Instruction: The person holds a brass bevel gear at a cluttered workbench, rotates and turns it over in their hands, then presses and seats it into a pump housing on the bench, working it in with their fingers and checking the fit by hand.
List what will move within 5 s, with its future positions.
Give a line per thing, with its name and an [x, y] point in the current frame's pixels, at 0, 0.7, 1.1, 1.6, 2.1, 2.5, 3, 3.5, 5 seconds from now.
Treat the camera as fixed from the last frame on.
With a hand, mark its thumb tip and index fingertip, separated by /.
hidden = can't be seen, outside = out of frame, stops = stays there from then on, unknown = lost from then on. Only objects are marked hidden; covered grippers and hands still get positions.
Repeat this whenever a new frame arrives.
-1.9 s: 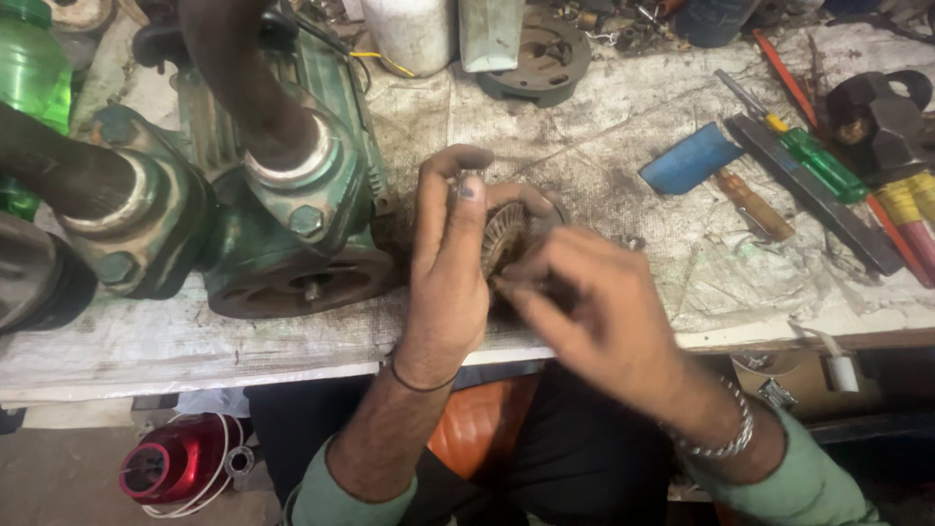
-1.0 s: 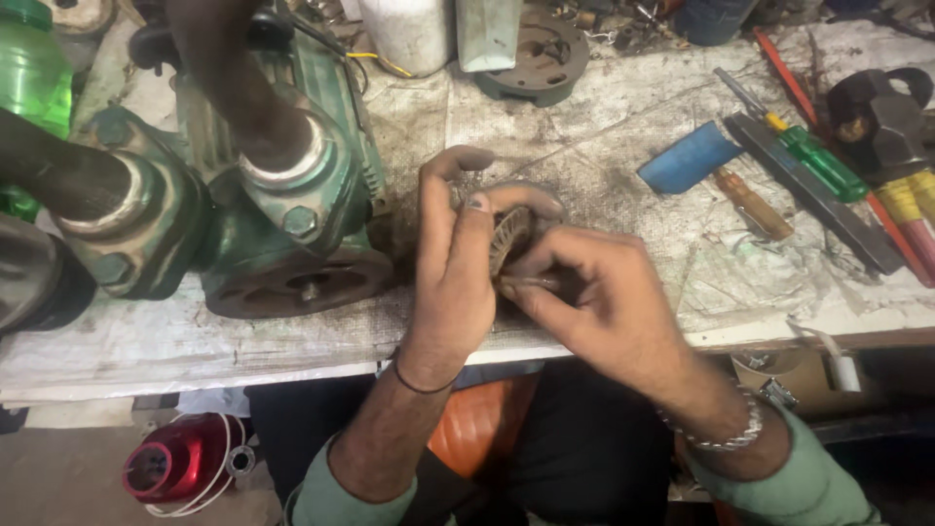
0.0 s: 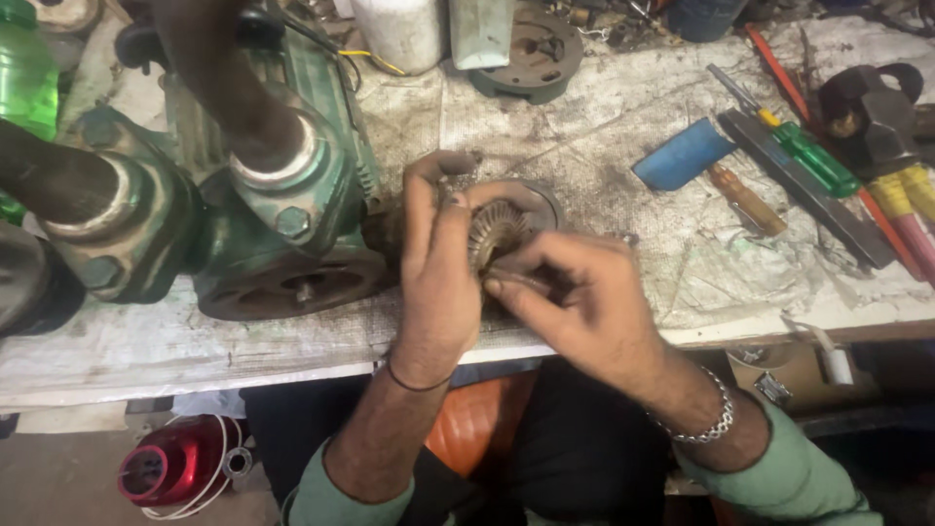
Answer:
brass bevel gear (finned impeller): [494, 240] [495, 251] [509, 228] [511, 229] [512, 222] [506, 226] [505, 228] [510, 225] [515, 220]
folded piece of brown sandpaper: [517, 279] [517, 285] [515, 280] [513, 274] [532, 259] [544, 236] [531, 263] [533, 260] [524, 255]
left hand: [457, 201]/[473, 165] [471, 194]/[490, 162] [490, 192]/[506, 155] [489, 197]/[496, 157] [491, 193]/[501, 158] [485, 190]/[495, 157] [479, 192]/[492, 159] [492, 193]/[501, 164] [495, 192]/[503, 167]
right hand: [506, 284]/[512, 270] [511, 297]/[511, 282] [538, 252]/[533, 245] [521, 275]/[521, 262] [518, 275]/[520, 257] [537, 253]/[538, 245] [528, 280]/[525, 257] [537, 270]/[542, 247] [531, 270]/[533, 247]

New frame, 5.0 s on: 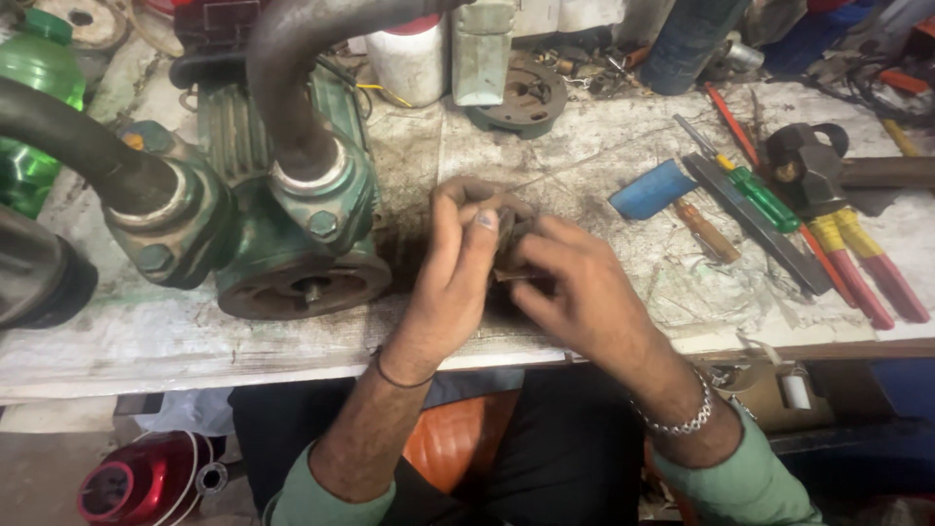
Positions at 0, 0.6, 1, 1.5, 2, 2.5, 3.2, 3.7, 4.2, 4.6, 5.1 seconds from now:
brass bevel gear (finned impeller): [504, 241] [499, 246] [506, 238] [505, 243] [504, 240] [505, 242] [507, 242] [502, 257] [513, 243] [488, 247] [464, 249]
folded piece of brown sandpaper: [511, 275] [508, 279] [506, 283] [503, 287] [507, 288] [511, 288] [514, 289] [517, 289] [535, 286] [597, 220] [556, 264]
dark round metal housing with centre hole: [514, 251] [514, 251] [514, 251] [514, 251] [514, 251] [514, 251] [514, 251] [514, 251] [514, 251] [514, 251] [506, 234]
left hand: [487, 215]/[494, 193] [485, 219]/[483, 179] [490, 222]/[494, 187] [487, 224]/[492, 192] [489, 231]/[492, 194] [493, 234]/[498, 193] [493, 235]/[496, 196] [489, 244]/[502, 190] [510, 236]/[508, 190] [486, 212]/[499, 189] [424, 211]/[455, 197]
right hand: [517, 289]/[520, 267] [520, 276]/[519, 258] [527, 274]/[524, 259] [510, 300]/[509, 281] [518, 293]/[518, 267] [512, 295]/[517, 280] [519, 297]/[526, 275] [514, 300]/[519, 287] [530, 294]/[533, 275] [588, 227]/[598, 210] [510, 293]/[526, 196]

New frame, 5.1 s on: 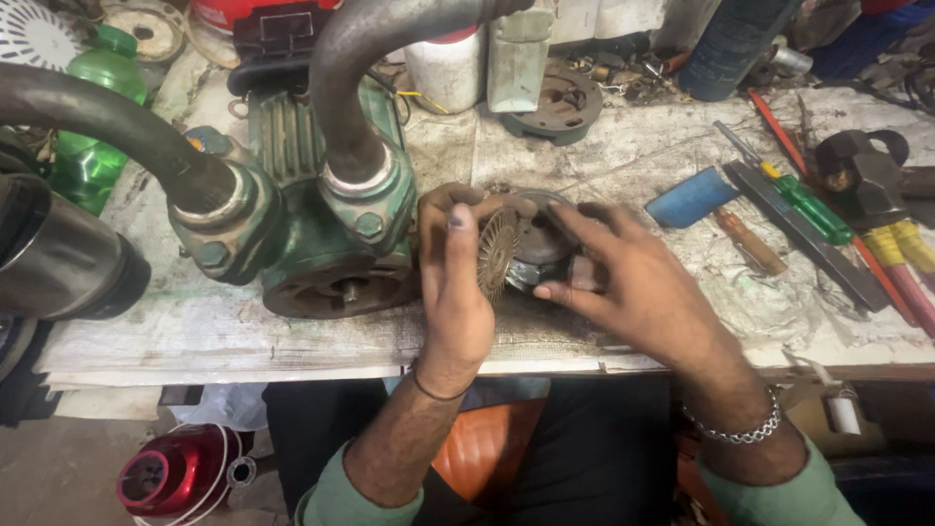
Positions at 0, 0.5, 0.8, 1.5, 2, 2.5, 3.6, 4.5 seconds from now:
brass bevel gear (finned impeller): [495, 254] [494, 253] [496, 254] [499, 261] [497, 258] [497, 257] [501, 251] [523, 253]
folded piece of brown sandpaper: [587, 272] [598, 277] [589, 276] [587, 289] [592, 296] [587, 292] [582, 294] [577, 294]
dark round metal housing with centre hole: [539, 240] [540, 255] [541, 256] [544, 273] stops
left hand: [457, 216]/[487, 202] [442, 216]/[474, 198] [446, 214]/[476, 201] [449, 217]/[484, 206] [449, 211]/[485, 204] [447, 211]/[478, 198] [458, 212]/[480, 201] [489, 218]/[505, 204]
right hand: [539, 300]/[557, 203] [549, 310]/[578, 262] [542, 317]/[575, 213] [533, 350]/[573, 214] [545, 338]/[569, 214] [528, 336]/[576, 198] stops

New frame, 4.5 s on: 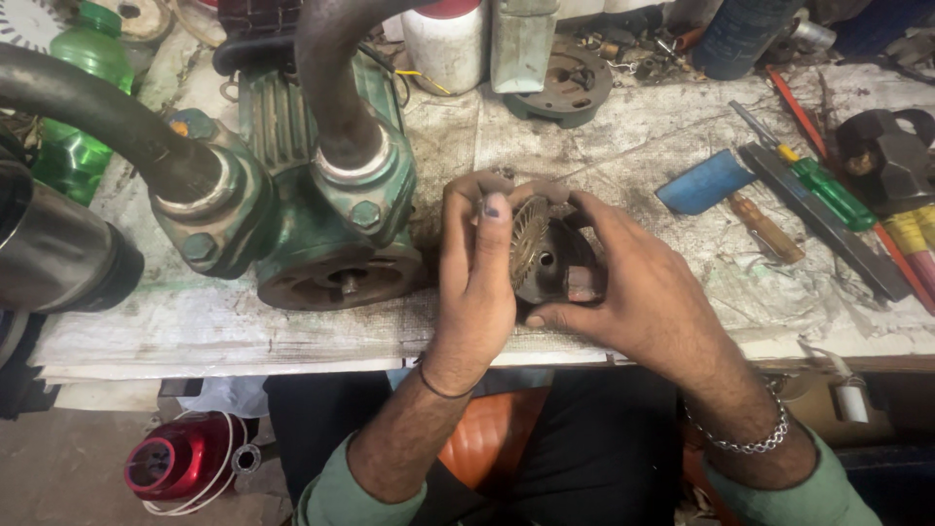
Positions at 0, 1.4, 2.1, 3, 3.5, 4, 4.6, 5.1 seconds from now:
folded piece of brown sandpaper: [583, 282] [577, 256] [580, 242] [559, 270] [554, 271] [549, 274] [565, 257] [545, 274]
left hand: [493, 205]/[509, 190] [515, 197]/[561, 194] [515, 199]/[564, 196] [521, 205]/[559, 203] [516, 203]/[560, 206] [512, 202]/[551, 204] stops
right hand: [533, 326]/[580, 184] [566, 272]/[574, 239] [572, 262]/[582, 228] [558, 281]/[565, 269] [558, 277]/[559, 269] [550, 281]/[558, 262] [566, 268]/[569, 244] [550, 295]/[548, 273]

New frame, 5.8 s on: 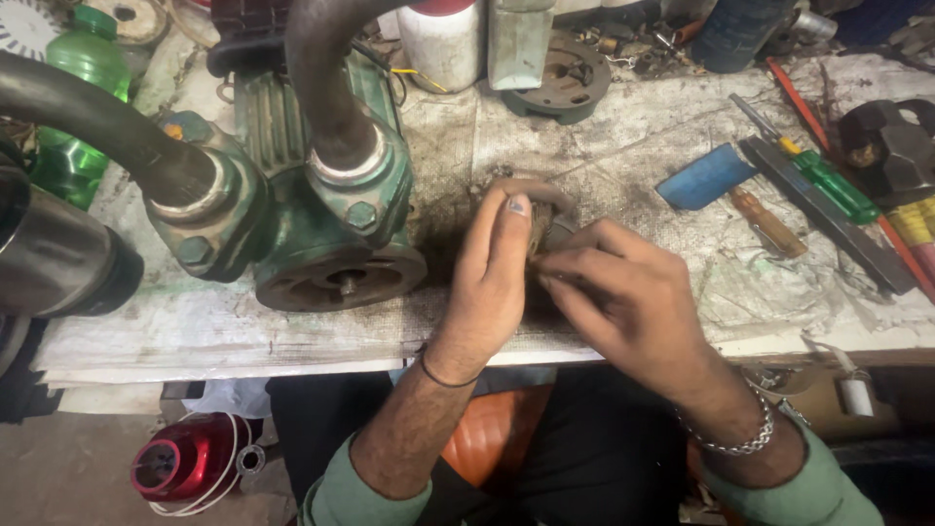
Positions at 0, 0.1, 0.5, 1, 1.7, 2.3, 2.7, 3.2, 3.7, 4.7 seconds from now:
brass bevel gear (finned impeller): [536, 237] [539, 240] [535, 237] [530, 240] [527, 245] [547, 238] [538, 264] [563, 253] stops
folded piece of brown sandpaper: [549, 269] [549, 275] [565, 269] [611, 211] [543, 239] [574, 229] [586, 212] [615, 218] [572, 241] [577, 245]
left hand: [516, 201]/[556, 199] [521, 201]/[559, 203] [519, 202]/[557, 202] [513, 202]/[551, 195] [499, 194]/[544, 196] [586, 229]/[559, 176] [565, 323]/[533, 189] [588, 304]/[540, 176] [582, 301]/[521, 165] [588, 295]/[527, 177]
right hand: [552, 283]/[546, 260] [554, 289]/[547, 269] [555, 277]/[558, 258] [614, 235]/[592, 177] [551, 256]/[561, 221] [584, 261]/[583, 216] [591, 229]/[592, 195] [632, 237]/[621, 197] [619, 246]/[580, 230] [617, 256]/[573, 242]

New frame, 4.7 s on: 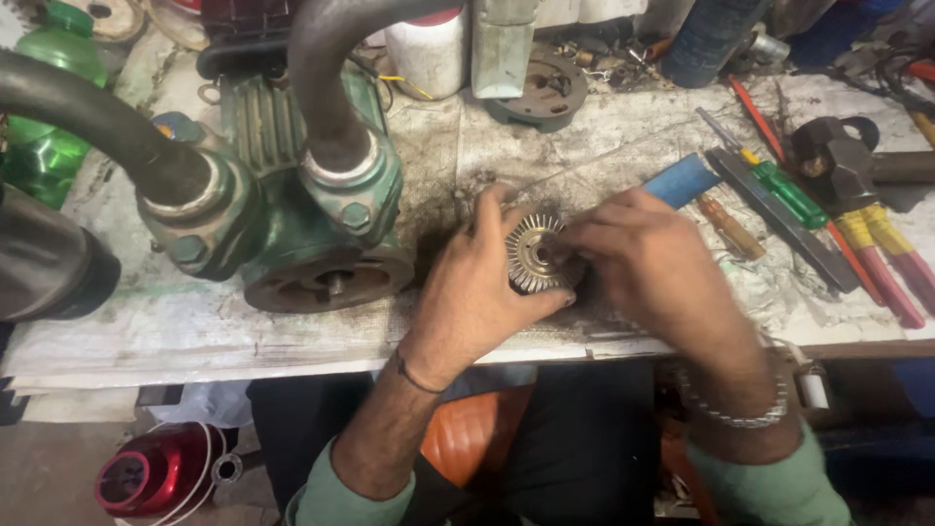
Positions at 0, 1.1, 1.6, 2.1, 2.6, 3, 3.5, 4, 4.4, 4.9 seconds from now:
folded piece of brown sandpaper: [557, 248] [553, 247] [555, 244] [556, 241] [553, 240] [600, 240] hidden hidden hidden hidden
left hand: [567, 297]/[509, 182] [565, 295]/[516, 180] [567, 294]/[517, 185] [570, 294]/[519, 198] [567, 291]/[518, 202] [563, 295]/[512, 197] [572, 298]/[514, 193] [570, 291]/[514, 202] [568, 293]/[513, 196] [565, 295]/[512, 208]
right hand: [595, 259]/[553, 245] [607, 261]/[566, 236] [595, 243]/[565, 231] [605, 247]/[568, 220] [588, 238]/[560, 212] [605, 251]/[598, 221] [763, 383]/[817, 330] outside/[635, 446] outside/[603, 431] [575, 507]/[586, 388]

